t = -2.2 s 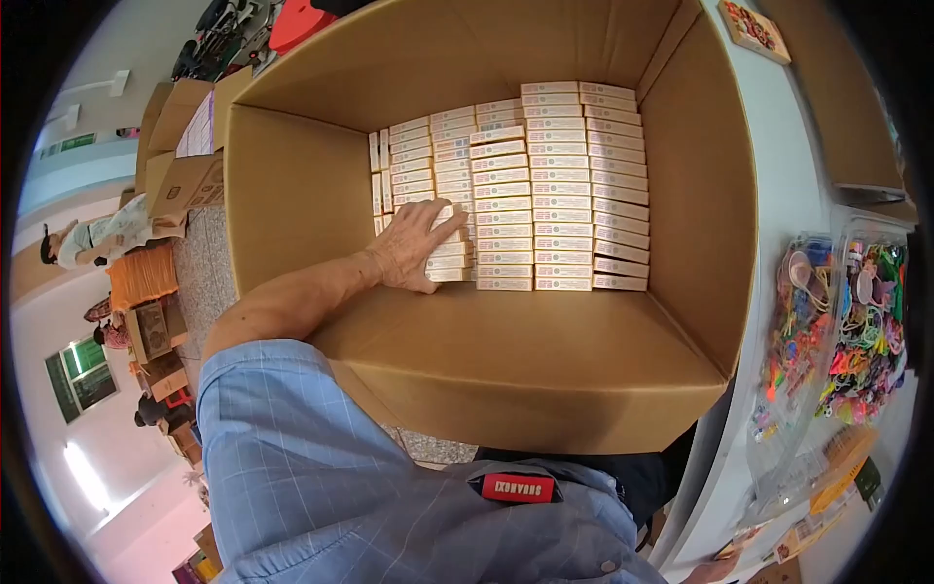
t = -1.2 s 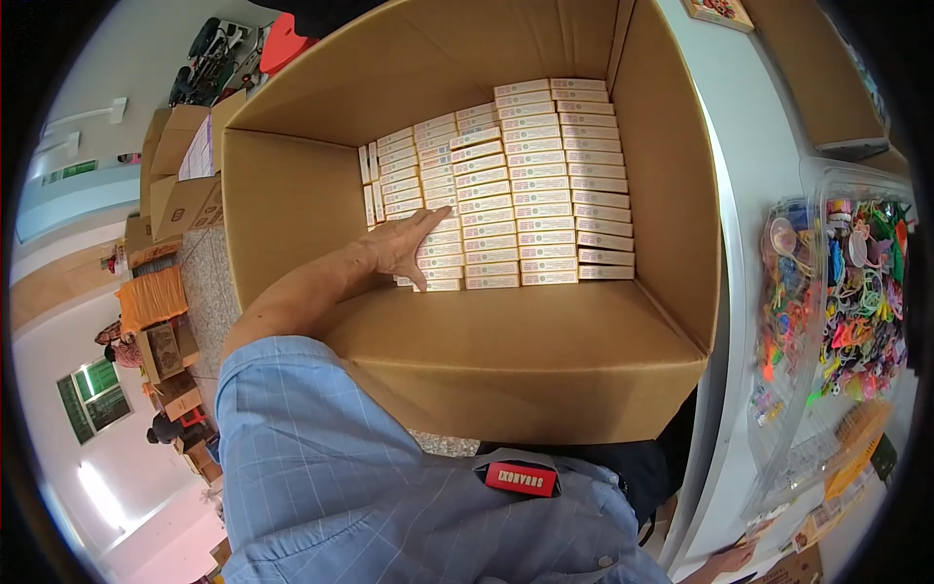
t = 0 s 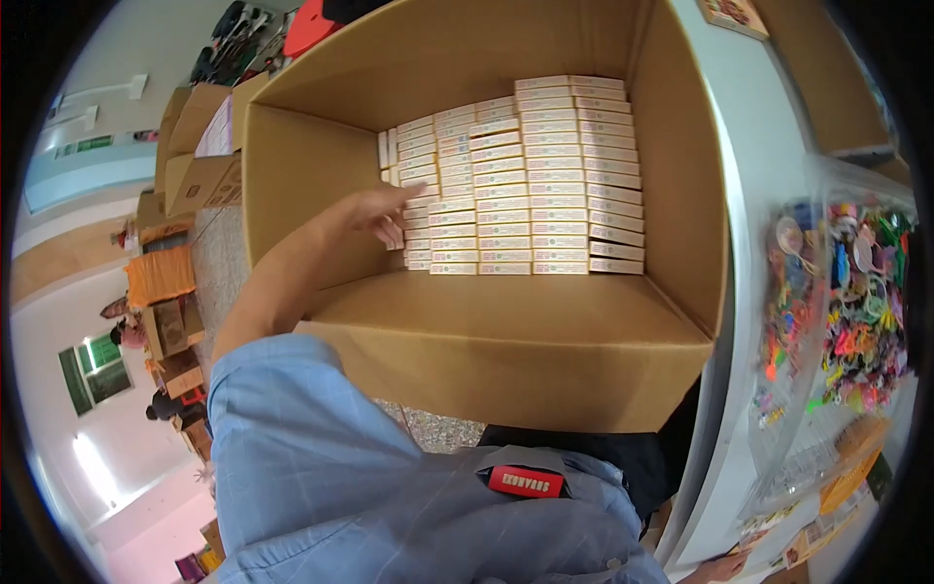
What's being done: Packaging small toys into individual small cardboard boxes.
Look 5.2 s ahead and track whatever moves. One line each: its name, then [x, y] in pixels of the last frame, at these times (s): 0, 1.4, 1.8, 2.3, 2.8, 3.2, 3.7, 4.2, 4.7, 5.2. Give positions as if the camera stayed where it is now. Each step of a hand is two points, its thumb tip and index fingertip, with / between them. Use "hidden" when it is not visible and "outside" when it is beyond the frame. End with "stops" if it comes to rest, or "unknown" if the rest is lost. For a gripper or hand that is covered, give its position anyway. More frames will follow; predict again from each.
small orange printed box: hidden [763, 509] [763, 518] [716, 539] [721, 505] [724, 493] [712, 503] stops
left hand: [422, 186]/[407, 214] [644, 509]/[658, 496] [645, 509]/[658, 500] [683, 570]/[745, 536] [727, 506]/[756, 478] [720, 484]/[755, 469] [714, 492]/[731, 497] [717, 495]/[734, 496] [723, 499]/[736, 500] [714, 491]/[730, 499]
right hand: [745, 545]/[748, 542] [740, 516]/[772, 516] [751, 524]/[764, 540] [724, 539]/[729, 528] [720, 516]/[709, 507] [723, 500]/[750, 503] [709, 506]/[720, 515] [707, 511]/[721, 516] [718, 512]/[730, 510] [712, 507]/[728, 508]

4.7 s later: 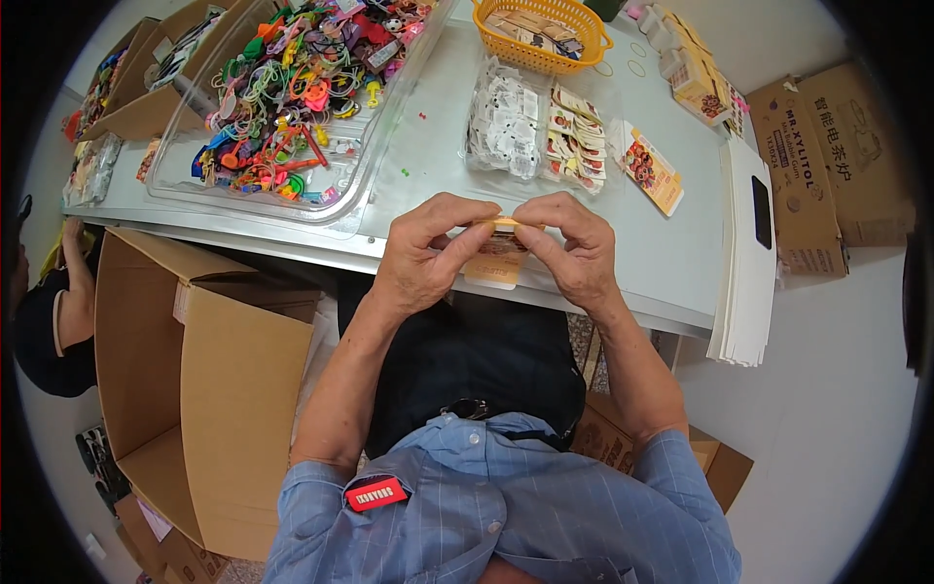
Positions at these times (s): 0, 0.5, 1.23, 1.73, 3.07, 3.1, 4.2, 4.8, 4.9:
small orange printed box: [498, 251] [498, 246] [482, 210] [467, 225] [477, 223] [475, 224] [486, 199] stops
picture card: hidden hidden hidden outside [493, 205] [492, 205] hidden hidden hidden
left hand: [483, 234]/[494, 212] [485, 246]/[496, 221] [462, 218]/[450, 176] [448, 246]/[442, 206] [452, 259]/[443, 206] [452, 260]/[442, 206] [451, 183]/[469, 180] [460, 197]/[469, 184] [462, 198]/[471, 183]
right hand: [522, 239]/[516, 220] [520, 247]/[515, 224] [542, 22]/[542, 2] outside [523, 191]/[508, 158] [531, 186]/[520, 151] [567, 126]/[566, 113] [577, 132]/[578, 128] [585, 130]/[583, 125]

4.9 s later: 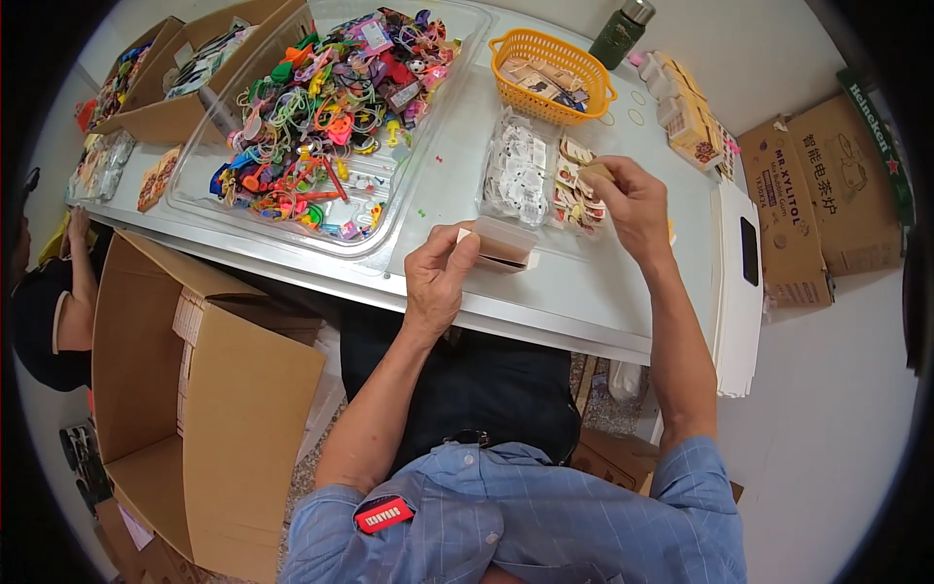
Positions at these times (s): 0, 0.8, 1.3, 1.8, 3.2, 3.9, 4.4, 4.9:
small orange printed box: [499, 248] [500, 246] [502, 247] [505, 247] [523, 240] [526, 240] [531, 244] [514, 247]
small white packet: hidden hidden [512, 120] [560, 134] hidden hidden hidden hidden
red stick-shaped toy: [334, 180] [334, 180] [334, 180] [334, 180] [334, 180] [333, 181] [345, 169] [524, 201]
left hand: [474, 242]/[482, 228] [472, 239]/[478, 223] [481, 240]/[482, 225] [481, 241]/[483, 226] [502, 252]/[499, 236] [509, 254]/[502, 236] [511, 253]/[502, 238] [499, 251]/[494, 235]
right hand: [588, 181]/[585, 175] [534, 165]/[531, 146] [517, 121]/[509, 105] [558, 129]/[560, 127] [381, 140]/[369, 132] [354, 165]/[353, 161] [358, 169]/[373, 166] [528, 226]/[530, 216]

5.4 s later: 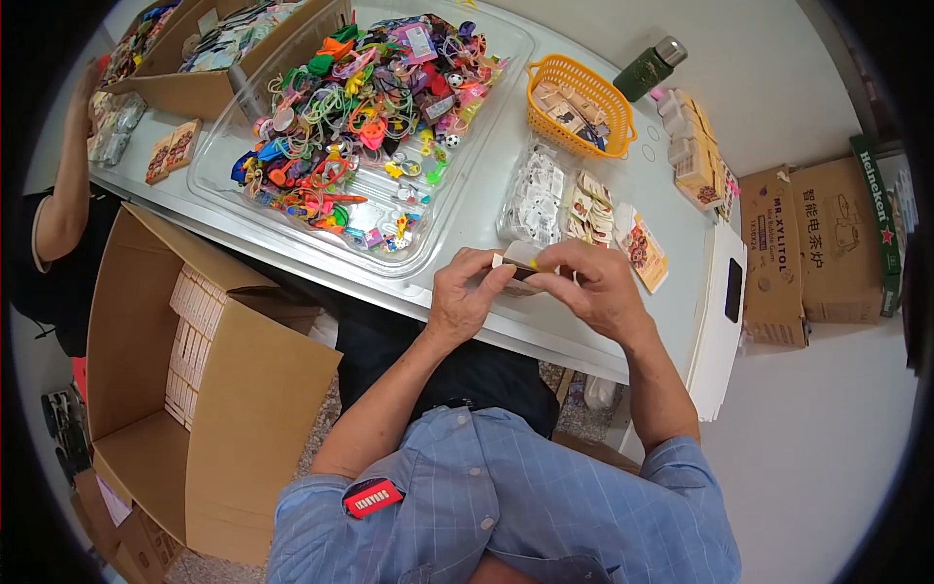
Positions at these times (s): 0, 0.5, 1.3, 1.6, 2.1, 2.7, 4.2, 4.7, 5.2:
small orange printed box: [520, 272] [526, 273] [520, 277] [514, 290] [520, 288] [531, 297] [689, 339] stops
small orange printed box: [642, 250] [642, 250] [642, 250] [642, 250] [642, 250] [642, 250] [673, 256] [531, 301] [537, 275]
left hand: [509, 272]/[507, 258] [507, 275]/[510, 256] [498, 281]/[508, 262] [501, 287]/[506, 263] [504, 285]/[514, 272] [511, 298]/[521, 285] [517, 312]/[505, 261] [541, 323]/[536, 257] [530, 302]/[505, 238]
right hand: [538, 281]/[543, 263] [551, 278]/[542, 263] [532, 295]/[531, 276] [530, 295]/[530, 276] [533, 299]/[531, 286] [530, 310]/[544, 275] [645, 274]/[704, 242] [510, 337]/[557, 269] [513, 301]/[553, 250]

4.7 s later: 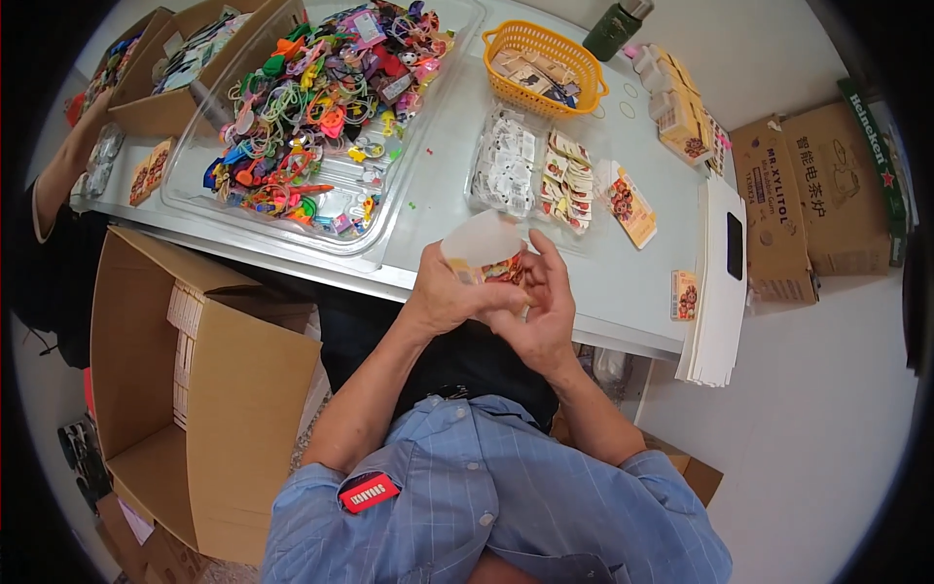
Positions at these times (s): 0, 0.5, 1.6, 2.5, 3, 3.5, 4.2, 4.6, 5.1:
small orange printed box: [490, 263] [499, 236] [478, 255] [474, 278] [474, 281] [472, 283] [476, 278] [472, 279] [476, 295]
left hand: [517, 290]/[507, 222] [505, 269]/[474, 207] [459, 265]/[448, 224] [455, 264]/[462, 250] [460, 274]/[468, 252] [458, 271]/[468, 253] [464, 276]/[466, 239] [463, 277]/[468, 251] [462, 270]/[465, 253]
right hand: [488, 308]/[530, 232] [488, 271]/[527, 214] [499, 260]/[510, 219] [495, 277]/[501, 257] [492, 282]/[489, 260] [495, 280]/[488, 261] [503, 274]/[493, 258] [489, 284]/[488, 255] [495, 327]/[486, 324]

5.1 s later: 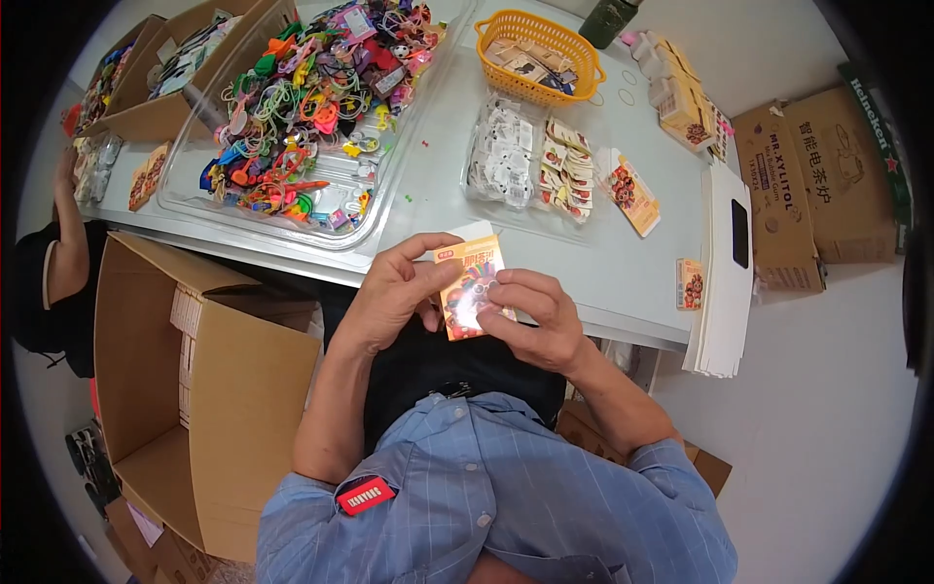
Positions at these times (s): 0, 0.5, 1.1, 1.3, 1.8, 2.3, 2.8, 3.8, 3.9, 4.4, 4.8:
small orange printed box: [471, 286] [473, 242] [475, 237] [478, 231] [475, 230] [473, 231] [478, 240] [481, 233] [480, 234] [486, 232] [479, 236]
picture card: hidden hidden [547, 51] [558, 46] [548, 33] [523, 100] [487, 179] hidden hidden hidden hidden
left hand: [456, 261]/[459, 245] [457, 271]/[445, 236] [460, 273]/[444, 226] [458, 266]/[444, 215] [457, 257]/[439, 203] [456, 254]/[438, 200] [460, 258]/[450, 203] [458, 255]/[443, 199] [459, 257]/[444, 202] stops
right hand: [493, 318]/[482, 316] [587, 87]/[588, 72] [553, 43]/[556, 45] [574, 44]/[572, 38] [561, 46]/[563, 44] [536, 120]/[547, 68] [516, 181]/[504, 147] [592, 144]/[586, 135] [592, 142]/[586, 138] [582, 141]/[578, 140] [506, 212]/[502, 203]

